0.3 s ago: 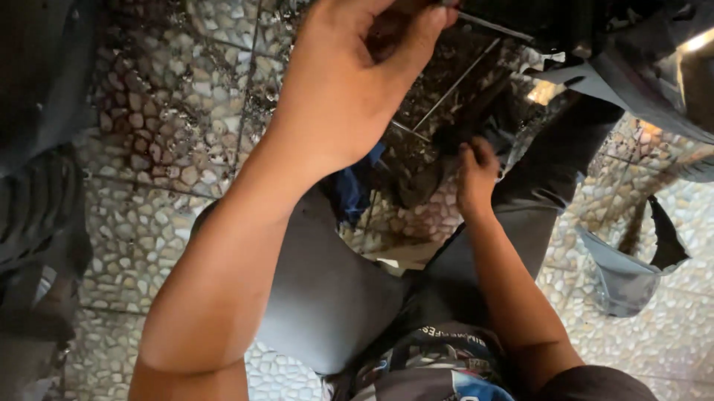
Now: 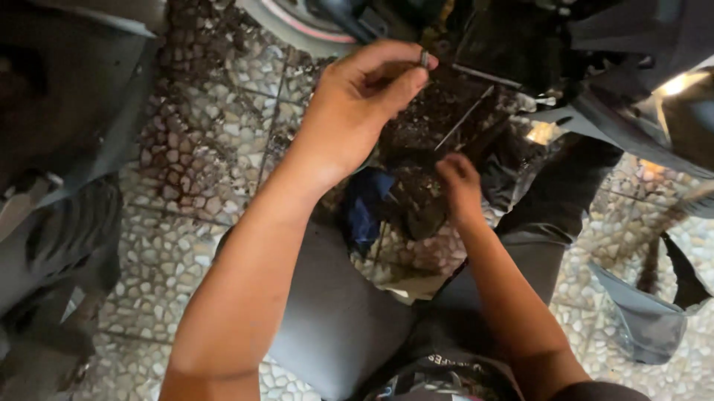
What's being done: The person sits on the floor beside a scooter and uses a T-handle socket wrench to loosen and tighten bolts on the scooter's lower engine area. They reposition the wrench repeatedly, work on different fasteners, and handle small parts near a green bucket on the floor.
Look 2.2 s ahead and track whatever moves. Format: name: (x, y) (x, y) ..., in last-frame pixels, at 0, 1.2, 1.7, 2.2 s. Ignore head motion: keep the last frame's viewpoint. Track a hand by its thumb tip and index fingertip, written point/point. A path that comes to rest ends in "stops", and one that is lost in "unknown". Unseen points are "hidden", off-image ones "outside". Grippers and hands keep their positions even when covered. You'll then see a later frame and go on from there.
small metal bolt: (425, 59) (491, 116) hidden hidden
dark cloth rag: (430, 167) (480, 128) (488, 151) (488, 157)
left hand: (417, 76)/(423, 60) (460, 124)/(456, 113) (464, 155)/(478, 114) (457, 146)/(479, 122)
right hand: (444, 167)/(444, 167) (499, 133)/(513, 105) (492, 161)/(496, 132) (486, 159)/(500, 142)

